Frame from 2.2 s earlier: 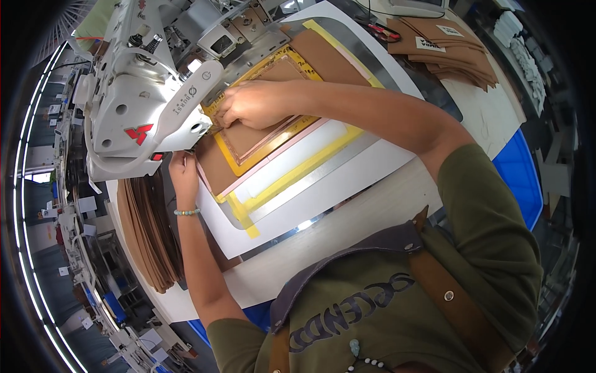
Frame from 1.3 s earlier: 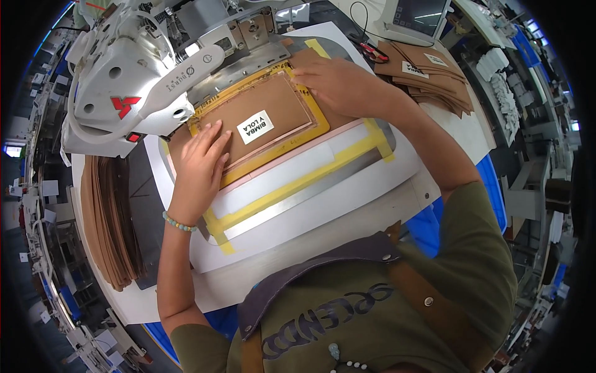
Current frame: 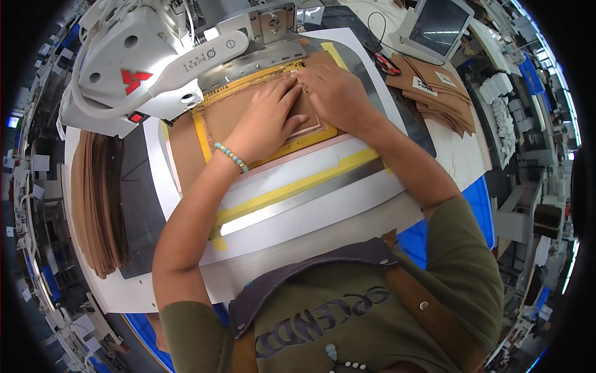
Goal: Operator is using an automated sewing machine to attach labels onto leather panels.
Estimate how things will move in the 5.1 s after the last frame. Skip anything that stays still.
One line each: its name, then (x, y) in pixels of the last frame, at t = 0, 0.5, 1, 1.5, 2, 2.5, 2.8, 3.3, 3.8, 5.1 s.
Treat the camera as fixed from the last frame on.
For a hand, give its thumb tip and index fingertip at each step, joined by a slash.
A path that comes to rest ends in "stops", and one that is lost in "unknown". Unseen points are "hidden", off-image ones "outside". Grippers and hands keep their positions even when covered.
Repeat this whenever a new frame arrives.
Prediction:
brown leather panel with labelled pocket: (253, 114) (263, 119) (262, 119) (255, 121) (229, 126) (206, 135) (194, 141) (184, 148) (182, 148) (177, 132)
left hand: (299, 116)/(299, 86) (238, 150)/(233, 123) (240, 148)/(233, 116) (241, 147)/(228, 117) (244, 144)/(239, 117) (235, 141)/(232, 117) (227, 141)/(222, 119) (198, 150)/(199, 130) (211, 188)/(213, 158) (210, 161)/(212, 130)
right hand: (311, 93)/(302, 81) (310, 101)/(298, 90) (310, 99)/(297, 88) (307, 99)/(290, 89) (281, 107)/(266, 98) (267, 108)/(246, 100) (281, 85)/(261, 73) (282, 89)/(264, 81) (245, 155)/(221, 154) (266, 105)/(250, 102)

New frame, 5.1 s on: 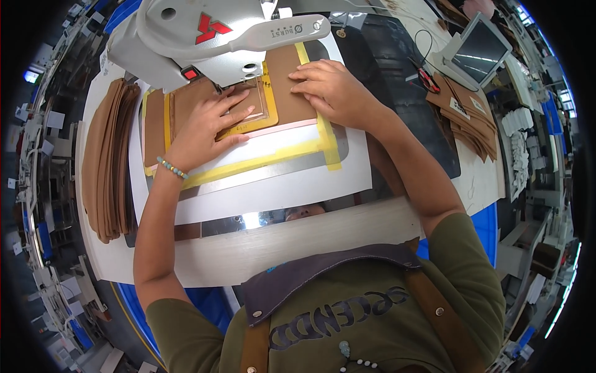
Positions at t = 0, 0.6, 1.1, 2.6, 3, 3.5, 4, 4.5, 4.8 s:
brown leather panel with labelled pocket: (216, 104) (239, 85) (227, 88) (305, 66) (202, 100) (135, 167) (155, 304) (164, 302) (162, 304)
left hand: (244, 140)/(252, 110) (241, 114)/(239, 92) (155, 127)/(156, 113) (220, 100)/(221, 91) (137, 140)/(141, 131) (96, 181)/(91, 152) (174, 350)/(158, 342) (157, 316)/(148, 316) (160, 312)/(152, 313)
right hand: (311, 96)/(297, 89) (308, 93)/(297, 89) (297, 102)/(289, 100) (301, 139)/(290, 127) (304, 134)/(292, 123) (304, 123)/(298, 112) (307, 112)/(298, 99) (307, 114)/(298, 100) (304, 125)/(301, 114)

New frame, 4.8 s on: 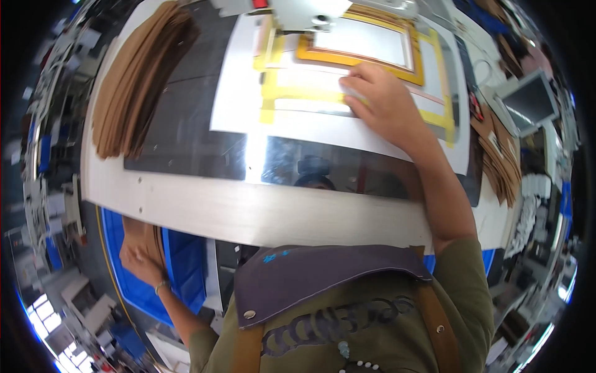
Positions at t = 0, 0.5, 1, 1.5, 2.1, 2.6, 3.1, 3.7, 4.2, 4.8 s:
left hand: (136, 248)/(127, 247) (230, 102)/(238, 86) (299, 92)/(293, 85) (298, 82)/(294, 82) (297, 91)/(291, 60) (296, 87)/(292, 58) (294, 87)/(291, 58) unknown
right hand: (350, 100)/(351, 89) (342, 103)/(330, 93) (339, 92)/(333, 78) (326, 77)/(328, 73) (346, 55)/(340, 53) (346, 45)/(341, 42) (394, 63)/(392, 65) (396, 62)/(391, 64) (393, 69)/(391, 65) (406, 49)/(401, 54)

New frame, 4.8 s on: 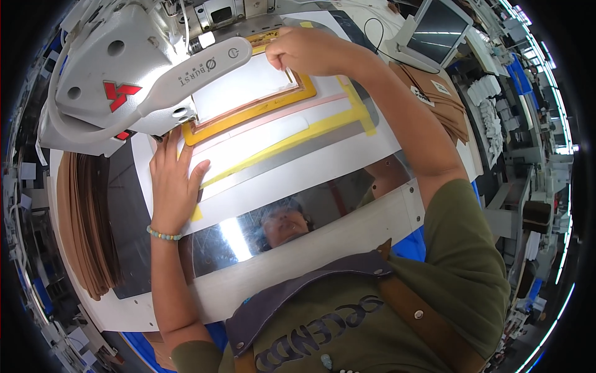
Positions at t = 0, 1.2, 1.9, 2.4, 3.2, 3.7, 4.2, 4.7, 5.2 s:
right hand: (285, 62)/(284, 70) (218, 104)/(218, 111) (234, 87)/(221, 94) (207, 112)/(207, 112) (285, 88)/(283, 89) (286, 87)/(283, 88) (282, 75)/(281, 81) (272, 68)/(276, 74) (201, 106)/(199, 116)

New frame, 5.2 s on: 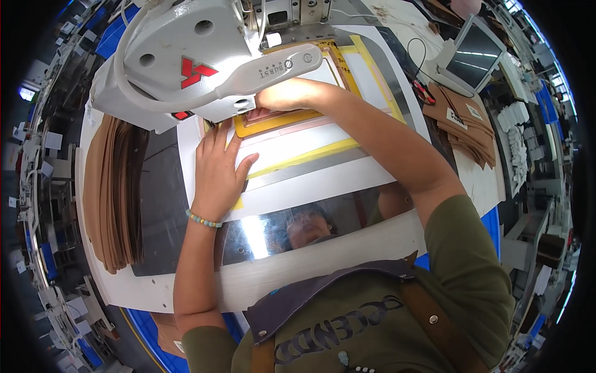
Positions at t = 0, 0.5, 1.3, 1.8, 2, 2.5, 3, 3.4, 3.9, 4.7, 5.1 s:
plain brown leather panel: hidden (104, 189) (93, 183) (179, 163) (180, 164) (217, 136) (294, 92) (295, 87) (291, 86) (290, 90) (299, 91)
left hand: (251, 155)/(239, 126) (123, 152)/(117, 142) (94, 169)/(91, 161) (199, 194)/(202, 179) (180, 218)/(176, 206) (168, 208)/(167, 195) (214, 155)/(223, 134) (222, 166)/(220, 138) (226, 165)/(224, 137) (220, 165)/(216, 139) (211, 167)/(210, 144)
right hand: (251, 102)/(248, 111) (331, 85)/(319, 85) (317, 102)/(309, 104) (258, 165)/(248, 160) (251, 160)/(250, 161) (305, 144)/(308, 145) (378, 113)/(373, 106) (369, 134)/(374, 106) (372, 132)/(378, 106) (379, 129)/(378, 103) (373, 132)/(372, 105)

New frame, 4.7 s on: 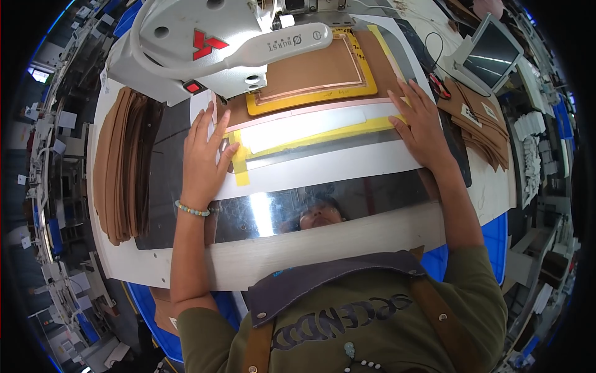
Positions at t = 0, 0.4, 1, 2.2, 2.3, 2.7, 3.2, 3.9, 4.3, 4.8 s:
plain brown leather panel: (305, 75) (319, 75) stops
small brown leather piece with white label: (489, 113) (489, 113) (482, 111) (332, 58) (305, 65) (289, 75) (300, 76) (296, 72) (300, 71) (301, 68)
left hand: (230, 143)/(228, 118) (222, 145)/(222, 122) (215, 142)/(216, 120) (223, 125)/(227, 108) (221, 115)/(225, 97) (239, 98)/(246, 79) (238, 90)/(250, 71) (210, 99)/(211, 85) (227, 95)/(235, 81) (238, 85)/(245, 68)
right hand: (393, 119)/(392, 93) (386, 122)/(387, 95) (484, 104)/(484, 99) (331, 48)/(328, 50) (301, 53)/(300, 55) (291, 71)/(291, 73) (281, 89)/(267, 90) (279, 96)/(259, 99) stops

